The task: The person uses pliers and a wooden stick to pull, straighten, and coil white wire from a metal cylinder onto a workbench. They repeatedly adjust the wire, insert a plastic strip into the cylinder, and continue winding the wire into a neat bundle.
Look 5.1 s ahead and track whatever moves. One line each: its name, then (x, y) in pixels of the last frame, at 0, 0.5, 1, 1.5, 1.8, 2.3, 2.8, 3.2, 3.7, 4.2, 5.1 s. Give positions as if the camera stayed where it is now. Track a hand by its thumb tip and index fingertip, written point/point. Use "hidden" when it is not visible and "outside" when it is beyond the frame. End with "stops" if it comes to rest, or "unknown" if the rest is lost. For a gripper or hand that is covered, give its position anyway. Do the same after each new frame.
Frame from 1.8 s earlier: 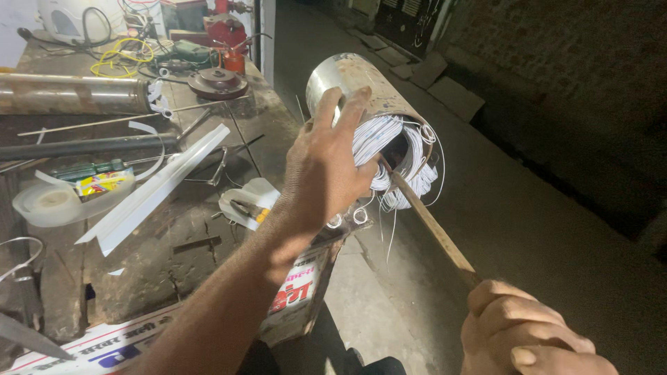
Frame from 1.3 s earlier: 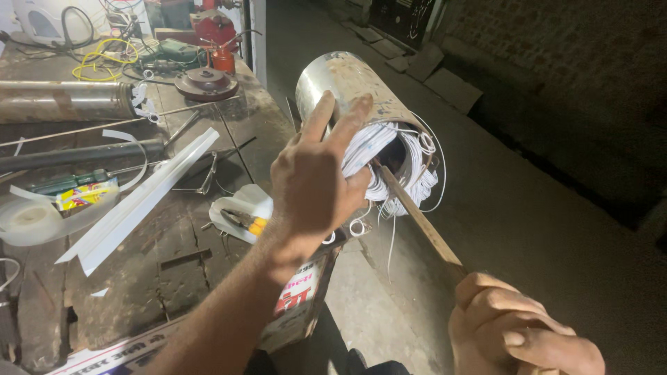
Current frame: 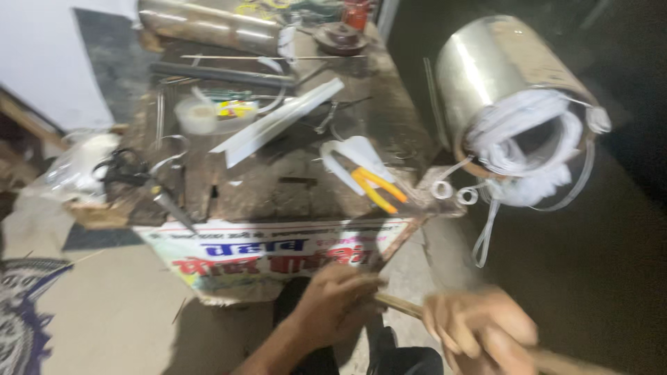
wooden stick: (438, 318) (307, 146) (312, 151) stops
metal cylinder with white windings: (511, 96) (511, 96) (511, 96) (555, 87) (609, 81) (562, 81) (565, 90) (537, 94) (557, 92) (535, 89) (521, 69)
left hand: (376, 309)/(377, 278) (286, 165)/(285, 147) (504, 181)/(538, 148) (530, 151)/(504, 149) (559, 152)/(587, 48) (531, 142)/(493, 68) (521, 144)/(536, 97) (481, 148)/(471, 90) (422, 113)/(419, 69) (474, 191)/(478, 158) (514, 157)/(531, 122)
right hand: (483, 327)/(469, 329) (396, 285)/(394, 264) (518, 176)/(551, 160) (512, 178)/(525, 174) (511, 192)/(539, 188) (527, 156)/(609, 142) (522, 158)/(606, 134) (554, 169)/(598, 144) (649, 172)/(660, 163) (629, 196)/(633, 188) (547, 122)/(576, 121)

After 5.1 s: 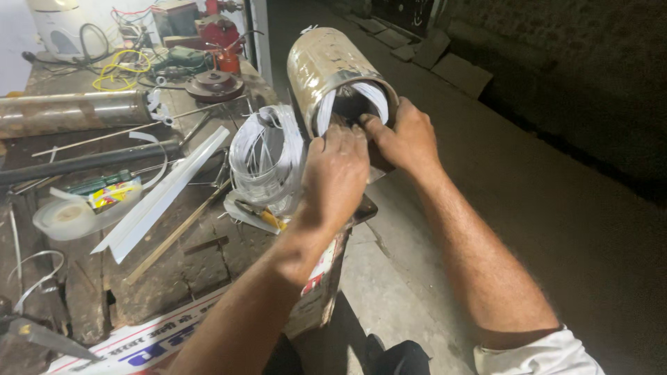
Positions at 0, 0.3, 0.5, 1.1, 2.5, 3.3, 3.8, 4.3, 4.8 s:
metal cylinder with white windings: (337, 85) (338, 94) (340, 95) (339, 74) (358, 102) (355, 95) (349, 90) (345, 95) (349, 103)
left hand: (353, 158)/(350, 127) (354, 168)/(357, 152) (356, 173)/(357, 162) (355, 152)/(351, 144) (246, 110)/(267, 129) (349, 143)/(320, 84) (337, 139)/(298, 82) (334, 147)/(299, 103) (317, 158)/(299, 131)
right hand: (367, 121)/(390, 111) (364, 134)/(383, 121) (366, 140)/(386, 127) (366, 104)/(391, 102) (386, 166)/(404, 138) (331, 210)/(332, 201) (346, 170)/(347, 150) (342, 167)/(345, 153) (345, 180)/(356, 164)

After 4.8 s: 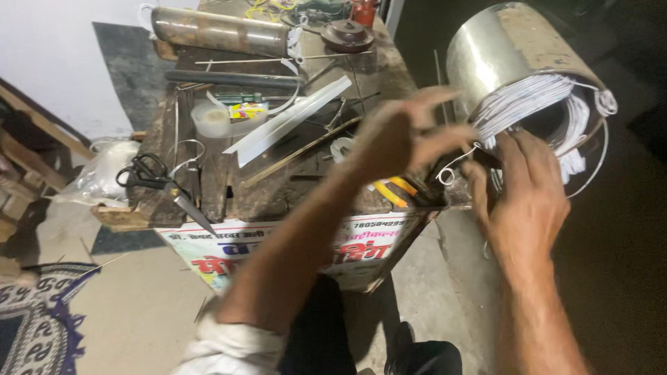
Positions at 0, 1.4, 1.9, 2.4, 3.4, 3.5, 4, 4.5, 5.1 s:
white plastic insulation sheet: (342, 150) (385, 108) (468, 239) (499, 242) (623, 194) (620, 186) (587, 239) (571, 207) (592, 131)
yellow-handled pliers: (392, 190) (377, 180) (377, 173) stops
left hand: (464, 132)/(452, 98) (368, 105)/(369, 103) (453, 234)/(461, 211) (468, 219)/(480, 220) (519, 166)/(533, 68) (521, 163)/(534, 74) (542, 220)/(537, 226) (529, 188)/(528, 182) (551, 224)/(538, 147)
right hand: (487, 164)/(508, 150) (388, 218)/(390, 199) (484, 240)/(485, 235) (501, 264)/(534, 244) (653, 246)/(651, 230) (645, 229)/(638, 213) (595, 270)/(594, 257) (594, 242)/(589, 222) (599, 158)/(593, 124)

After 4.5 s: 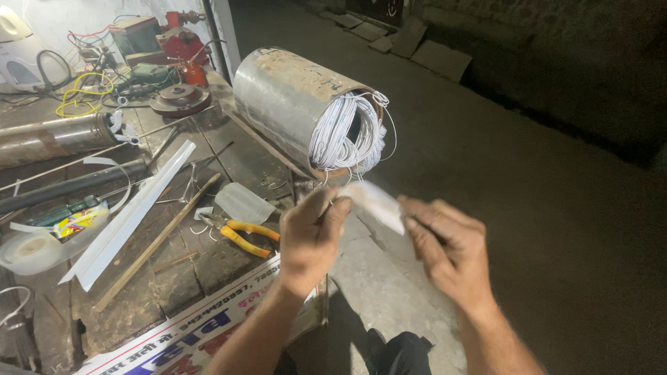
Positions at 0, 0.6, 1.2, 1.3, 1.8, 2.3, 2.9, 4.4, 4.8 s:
white plastic insulation sheet: (373, 205) (360, 141) (361, 141) (360, 141) (359, 143) (351, 145) hidden hidden hidden
left hand: (345, 200)/(345, 194) (381, 218)/(347, 160) (374, 224)/(342, 169) (369, 227)/(339, 176) (368, 247)/(346, 196) (364, 259)/(349, 209) (364, 270)/(362, 233) (209, 227)/(206, 216) (243, 201)/(260, 190)
right hand: (410, 221)/(400, 208) (384, 155)/(366, 131) (384, 148)/(367, 129) (383, 152)/(367, 129) (383, 158)/(367, 137) (373, 154)/(356, 136) (358, 154)/(354, 151) (390, 286)/(389, 274) (340, 369)/(329, 356)

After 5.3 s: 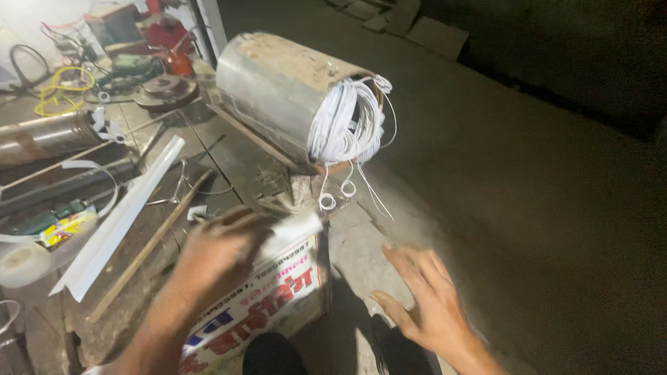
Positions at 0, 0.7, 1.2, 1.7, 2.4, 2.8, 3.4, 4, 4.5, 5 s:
metal cylinder with white windings: (296, 99) (296, 99) (296, 99) (285, 94) (292, 93) (307, 103) (309, 107) (317, 116) (288, 91) (302, 102)
white plastic insulation sheet: (292, 229) (363, 266) (375, 268) (374, 239) (400, 195) (371, 169) (360, 197) (372, 201) (376, 192) (382, 187)
left hand: (268, 234)/(279, 227) (339, 259)/(347, 251) (343, 252)/(356, 262) (371, 104)/(407, 48) (328, 114)/(343, 85) (303, 151)/(284, 126) (331, 151)/(297, 95) (350, 107)/(363, 91) (362, 108)/(391, 100) (339, 129)/(352, 99)
right hand: (377, 297)/(389, 250) (380, 276)/(390, 254) (380, 285)/(373, 266) (393, 267)/(398, 258) (417, 220)/(413, 193) (398, 196)/(391, 170) (386, 216)/(383, 205) (398, 218)/(393, 206) (400, 212)/(396, 192) (412, 211)/(405, 185)

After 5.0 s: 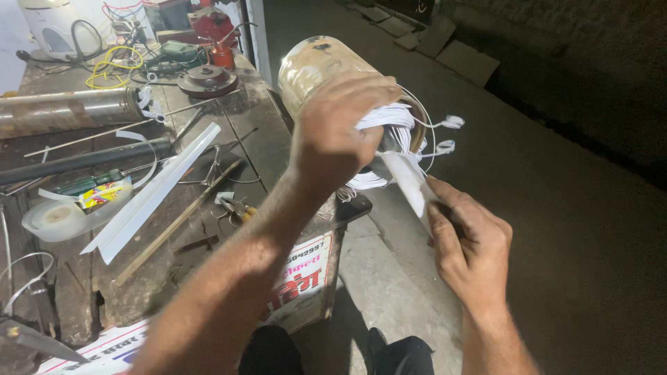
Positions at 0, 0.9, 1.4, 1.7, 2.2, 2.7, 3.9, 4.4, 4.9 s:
metal cylinder with white windings: (339, 92) (326, 91) (325, 96) (331, 90) (345, 104) stops
white plastic insulation sheet: (407, 182) (380, 231) (401, 202) (413, 199) (411, 242) (381, 231) (379, 150) (371, 145) (375, 152)
left hand: (374, 120)/(392, 92) (387, 138)/(404, 117) (411, 120)/(408, 114) (458, 116)/(447, 100) (379, 205)/(370, 226) (353, 218)/(353, 202) (370, 269)/(366, 240) (374, 290)/(375, 259) (360, 308)/(362, 278)
right hand: (435, 209)/(431, 183) (414, 252)/(410, 237) (429, 224)/(426, 209) (441, 221)/(437, 205) (422, 263)/(422, 232) (413, 268)/(396, 236) (408, 173)/(368, 142) (390, 165)/(368, 139) (391, 169)/(388, 158)

